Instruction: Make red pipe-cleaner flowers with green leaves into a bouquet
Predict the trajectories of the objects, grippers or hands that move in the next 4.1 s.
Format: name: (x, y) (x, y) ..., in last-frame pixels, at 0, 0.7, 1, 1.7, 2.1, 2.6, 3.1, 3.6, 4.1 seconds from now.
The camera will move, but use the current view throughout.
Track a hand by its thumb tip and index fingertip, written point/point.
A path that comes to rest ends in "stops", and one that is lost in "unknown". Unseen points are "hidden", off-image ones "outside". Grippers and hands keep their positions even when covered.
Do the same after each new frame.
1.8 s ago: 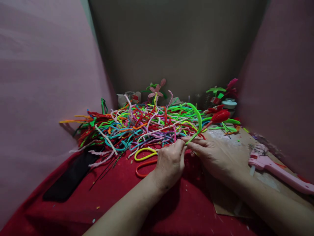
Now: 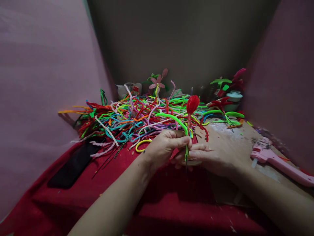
red pipe-cleaner tulip with green leaf: (189, 125) (182, 123) (184, 127) (179, 129) (180, 128) (181, 129) (182, 129) (182, 128) (188, 127)
left hand: (192, 139)/(191, 148) (193, 141)/(188, 142) (192, 139)/(194, 129) (191, 136)/(187, 141) (190, 139)/(186, 145) (193, 141)/(188, 149) (192, 139)/(186, 148) (192, 140)/(188, 147) (192, 137)/(185, 141)

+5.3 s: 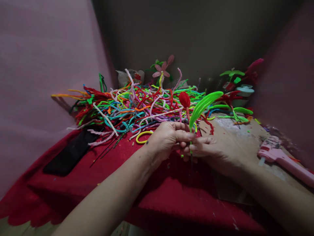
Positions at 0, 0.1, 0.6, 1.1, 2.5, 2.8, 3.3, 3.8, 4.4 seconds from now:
red pipe-cleaner tulip with green leaf: (190, 120) (189, 120) (189, 119) (189, 121) (189, 117) (190, 118) (192, 121) (201, 117) (181, 118)
left hand: (200, 138)/(191, 135) (200, 138)/(192, 135) (201, 137)/(194, 134) (199, 139)/(199, 131) (202, 136)/(191, 134) (202, 136)/(194, 135) (200, 138)/(205, 127) (200, 137)/(203, 128) (191, 130)/(191, 133)
right hand: (188, 150)/(184, 153) (189, 150)/(184, 153) (195, 151)/(186, 155) (192, 154)/(182, 155) (190, 148)/(185, 155) unknown

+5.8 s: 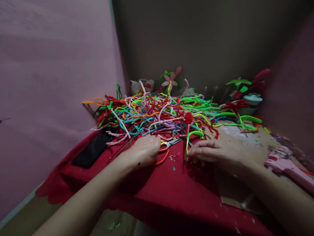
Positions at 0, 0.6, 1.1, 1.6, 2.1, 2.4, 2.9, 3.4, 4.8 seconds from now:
red pipe-cleaner tulip with green leaf: (188, 134) (189, 134) (189, 134) (190, 133) (187, 137) (186, 138) (186, 137) (190, 129) (197, 128)
scissors with red and yellow handles: (164, 147) (163, 187) (175, 188) (175, 184) (160, 181) (160, 182) (167, 197) (153, 143) (158, 141)
left hand: (155, 150)/(156, 150) (174, 204)/(174, 219) (178, 209)/(187, 231) (187, 199)/(179, 207) (172, 196)/(160, 199) (169, 195)/(158, 197) (164, 214)/(160, 215) (151, 148)/(146, 143) (194, 151)/(194, 152)
right hand: (195, 152)/(191, 157) (195, 153)/(190, 156) (194, 155)/(191, 158) (195, 155)/(192, 158) (196, 154)/(191, 158) (199, 145)/(195, 147) (196, 149)/(191, 153) (204, 144)/(203, 148) (204, 142)/(201, 145)

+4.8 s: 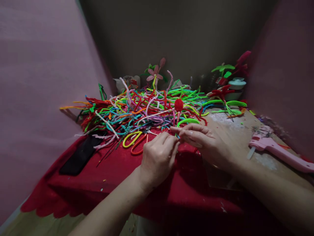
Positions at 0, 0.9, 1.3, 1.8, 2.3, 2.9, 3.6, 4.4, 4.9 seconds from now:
red pipe-cleaner tulip with green leaf: (179, 121) (186, 116) (182, 108) (188, 117) (189, 122) (189, 122) (190, 121) (190, 121) (190, 124)
left hand: (178, 143)/(178, 145) (172, 147)/(166, 157) (171, 130)/(174, 133) (178, 124)/(178, 122) (188, 132)/(186, 133) (188, 136)/(187, 138) (181, 134)/(182, 141) (181, 132)/(181, 136) (185, 126)/(183, 131)
right hand: (186, 133)/(182, 137) (195, 150)/(184, 147) (196, 126)/(188, 125) (191, 132)/(185, 130) (188, 137)/(179, 131) (188, 140)/(178, 131) (183, 139)/(181, 131) (186, 135)/(182, 135) (205, 124)/(200, 127)

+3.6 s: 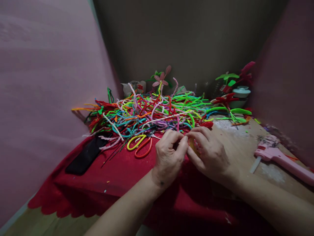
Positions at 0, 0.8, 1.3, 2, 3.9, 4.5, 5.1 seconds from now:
red pipe-cleaner tulip with green leaf: (195, 127) (195, 128) (194, 130) (203, 118) hidden (201, 118) (190, 111)
yellow tape roll with white core: (194, 146) hidden hidden (224, 155) stops
left hand: (186, 140)/(187, 146) (186, 138)/(186, 142) (189, 132)/(187, 136) (190, 131)/(191, 134) (172, 115)/(176, 118) (199, 139)/(200, 144) (193, 130)/(190, 134)
right hand: (188, 145)/(185, 137) (191, 140)/(187, 140) (210, 131)/(205, 133) (215, 137)/(209, 137) unknown

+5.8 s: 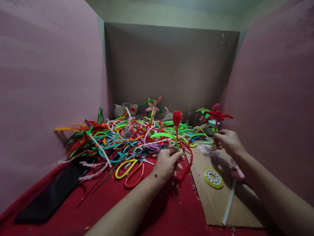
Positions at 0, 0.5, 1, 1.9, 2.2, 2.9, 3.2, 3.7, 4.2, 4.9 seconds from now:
red pipe-cleaner tulip with green leaf: (177, 136) (181, 136) (185, 139) (190, 141) (191, 140) (194, 143) (195, 145) (191, 141) (189, 137) (187, 138)
red open-petal pipe-cleaner flower: (217, 119) (195, 125) (198, 131) (200, 133) (200, 134) (204, 136) (203, 138) (200, 134) (197, 131) (194, 131)
left hand: (185, 152)/(184, 158) (183, 151)/(184, 160) (184, 153)/(184, 163) (185, 157)/(186, 163) (183, 158)/(184, 162) (183, 157)/(185, 160) (183, 160)/(185, 162) (185, 160)/(185, 164) (186, 157)/(186, 166) (189, 162)/(188, 169)
right hand: (214, 137)/(213, 139) (187, 147)/(189, 148) (186, 152)/(187, 153) (185, 156)/(189, 156) (185, 156)/(189, 158) (186, 156)/(185, 158) (185, 158)/(185, 160) (187, 155)/(189, 158) (188, 155)/(191, 161) (187, 158)/(189, 161)

